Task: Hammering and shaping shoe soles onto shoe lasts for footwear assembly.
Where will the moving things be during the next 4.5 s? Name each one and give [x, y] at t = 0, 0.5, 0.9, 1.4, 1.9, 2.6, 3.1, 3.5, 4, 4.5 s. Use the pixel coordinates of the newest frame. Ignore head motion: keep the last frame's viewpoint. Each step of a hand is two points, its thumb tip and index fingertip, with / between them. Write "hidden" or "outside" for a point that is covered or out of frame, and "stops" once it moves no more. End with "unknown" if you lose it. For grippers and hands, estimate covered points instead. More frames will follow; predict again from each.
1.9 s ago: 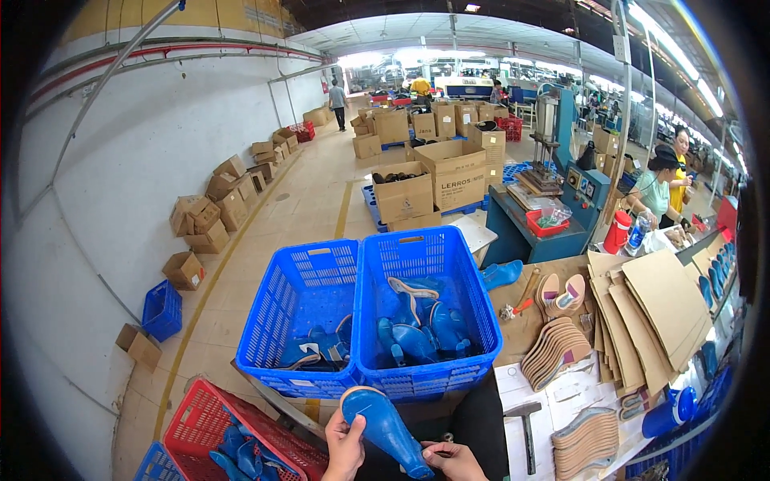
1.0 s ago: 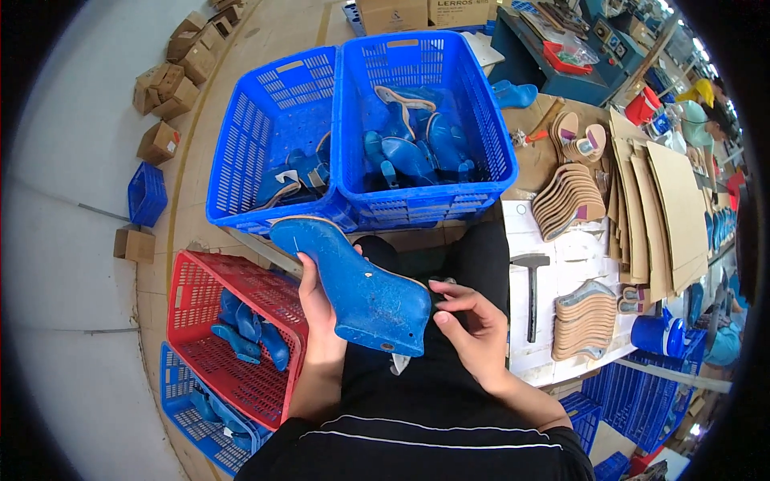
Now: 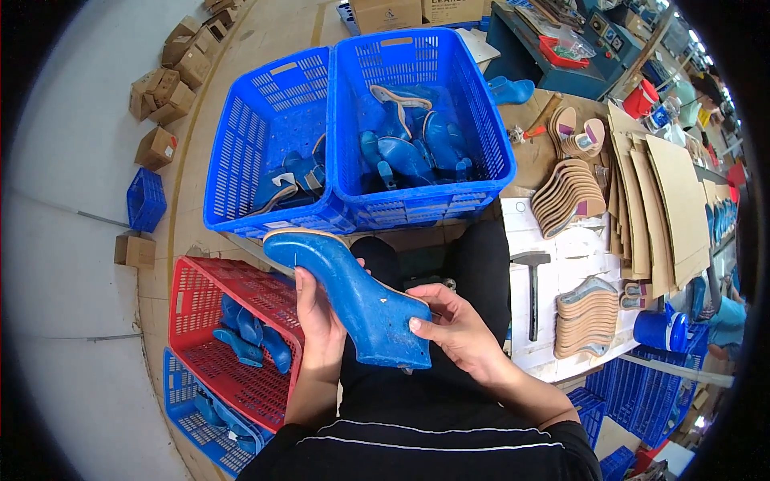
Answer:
blue shoe last with attached insole: [351, 298] [292, 219] [279, 143] stops
blue shoe last with white tape: hidden hidden hidden [266, 344] [267, 333] [279, 346] [259, 319] [404, 337] [413, 328] [393, 301]
left hand: [297, 268]/[330, 249] [243, 227]/[260, 215] [239, 216]/[246, 207] [276, 344]/[269, 348] [275, 336]/[256, 344] [275, 345]/[265, 344] [259, 337]/[240, 322] [404, 305]/[412, 278] [431, 289]/[435, 271] [325, 278]/[380, 279]
right hand: [410, 324]/[407, 295] [465, 285]/[448, 280] [479, 283]/[462, 281] [544, 254]/[560, 243] [532, 295]/[547, 272] [538, 292]/[551, 278] [463, 269]/[474, 269] [444, 360]/[438, 324] [466, 297]/[455, 282] [504, 254]/[499, 246]

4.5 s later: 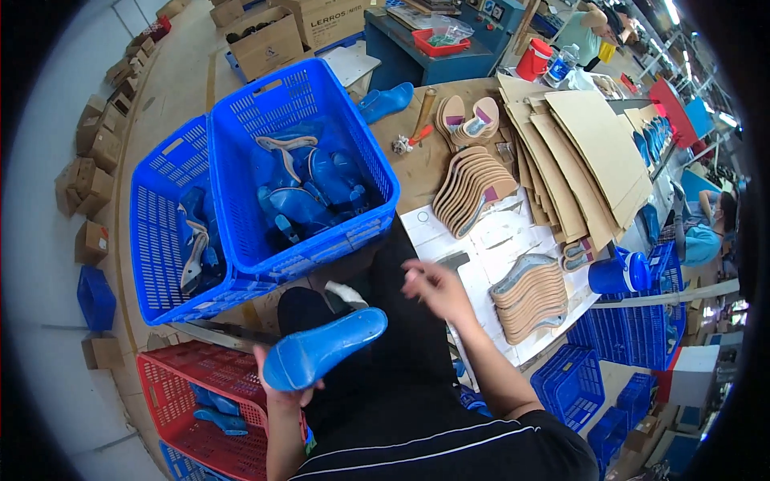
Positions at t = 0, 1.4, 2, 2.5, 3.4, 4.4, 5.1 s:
left hand: [255, 346]/[303, 333] [261, 348]/[267, 331] [275, 362]/[266, 333] [301, 379]/[307, 344] [305, 384]/[308, 350] stops
right hand: [411, 275]/[407, 266] [375, 314]/[363, 312] [373, 345]/[365, 309] [382, 340]/[368, 305] [388, 325]/[374, 310] [387, 317]/[371, 295] [386, 322]/[373, 301]

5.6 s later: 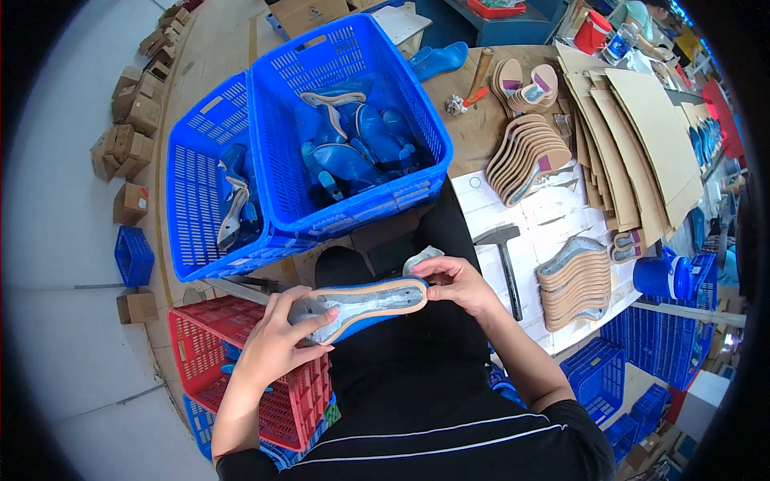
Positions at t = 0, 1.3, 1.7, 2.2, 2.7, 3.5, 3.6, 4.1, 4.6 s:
black hammer: [505, 262] [448, 279] [441, 282] [442, 281] [442, 281] [462, 265] [468, 273] [434, 311] [428, 314]
right hand: [427, 295]/[413, 269] [435, 283]/[428, 271] [427, 285]/[417, 279] [427, 286]/[418, 279] [427, 288]/[418, 279] [451, 273]/[444, 277] [452, 284]/[450, 281] [428, 324]/[447, 311] [428, 326]/[448, 315]

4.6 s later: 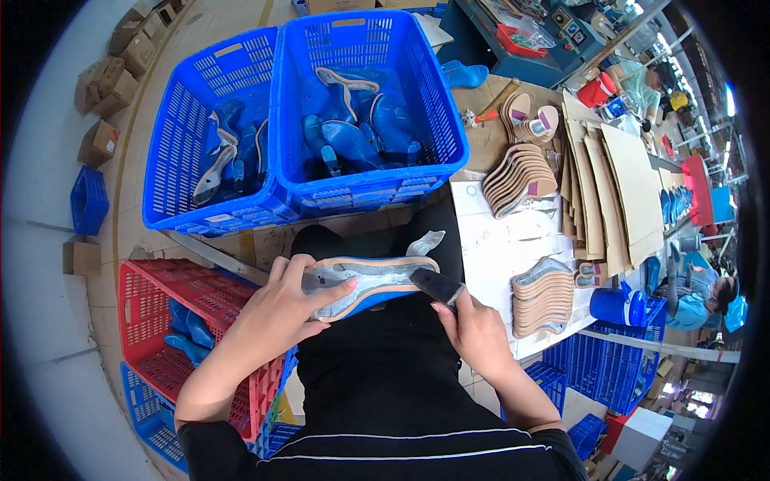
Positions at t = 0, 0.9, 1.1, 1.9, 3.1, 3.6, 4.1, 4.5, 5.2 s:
blue shoe last with white tape: [367, 291] [371, 288] [372, 287] [365, 287] [322, 264] [207, 163] [256, 175] stops
tan and gray insole: [367, 280] [370, 278] [372, 277] [367, 276] [264, 199] [195, 185] [254, 167] stops
black hammer: [443, 293] [562, 295] [590, 347] [495, 262] [486, 264] stops
blue shoe last with white tape: hidden hidden hidden hidden [215, 318] [215, 318] [220, 311] [213, 311] [184, 352]
left hand: [324, 328]/[355, 290] [321, 323]/[357, 290] [322, 317]/[354, 285] [304, 300]/[292, 257] [259, 233]/[265, 213] [197, 332]/[199, 328] [249, 317]/[246, 319] [244, 303]/[238, 296] [200, 369]/[205, 355]
right hand: [437, 307]/[455, 299] [524, 321]/[529, 301] [506, 343]/[523, 322] [491, 273]/[502, 262] [363, 358]/[364, 275] [209, 185]/[206, 154] [287, 253]/[277, 239] [414, 293]/[418, 267] [410, 274]/[417, 247]

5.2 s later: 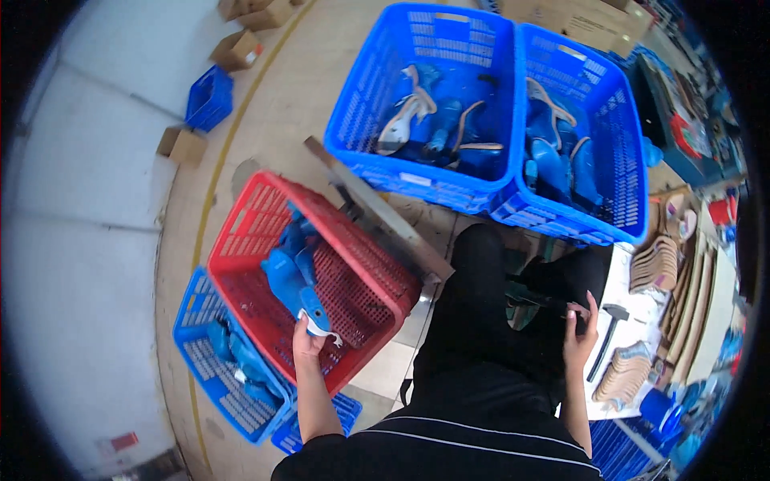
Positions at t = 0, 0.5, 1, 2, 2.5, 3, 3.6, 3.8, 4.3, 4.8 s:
blue shoe last with white tape: [295, 290] [421, 282] [533, 328] [538, 339] [553, 313] [543, 290] [555, 302] [556, 301] [567, 293] [571, 320]
tan and gray insole: hidden hidden hidden [662, 297] [662, 297] [663, 292] [654, 301] [668, 303] [594, 322] [597, 314]
left hand: [305, 313]/[314, 300] [436, 329]/[435, 279] [525, 354]/[532, 303] [503, 381]/[522, 303] [541, 316]/[528, 279] [525, 296]/[515, 271] [506, 282]/[511, 270] [511, 276]/[515, 265] [513, 286]/[512, 270] [521, 290]/[516, 270]
right hand: [572, 313]/[588, 293] [558, 337]/[569, 313] [553, 362]/[544, 345] [567, 349]/[548, 350] [581, 318]/[566, 330] [635, 289]/[627, 291] [647, 303]/[647, 297] [649, 328]/[649, 313] [591, 328]/[594, 310] [589, 335]/[608, 304]

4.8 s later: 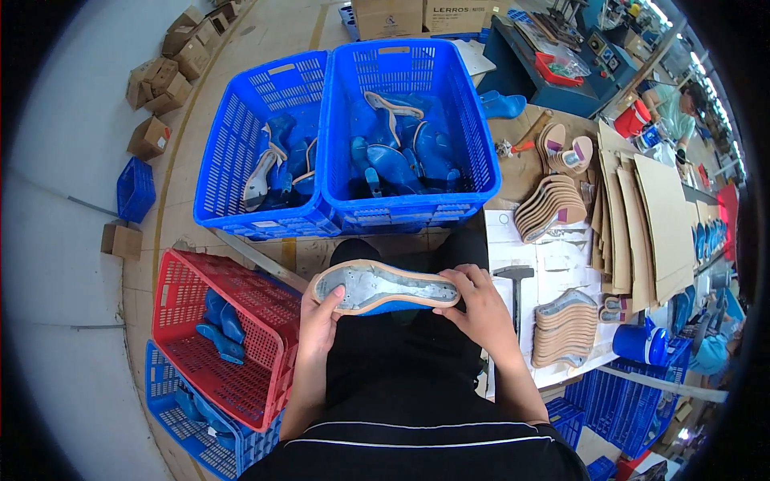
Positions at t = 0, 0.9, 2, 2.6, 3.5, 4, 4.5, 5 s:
tan and gray insole: [385, 287] [378, 288] [378, 288] [383, 286] [418, 282] stops
left hand: [341, 287]/[340, 271] outside outside [333, 451]/[442, 383] [357, 320]/[377, 275] [356, 322]/[376, 288] stops
right hand: [442, 309]/[448, 272] [439, 311]/[445, 273] [440, 312]/[446, 273] [438, 312]/[445, 274] [437, 310]/[442, 274] [457, 291]/[447, 279] stops

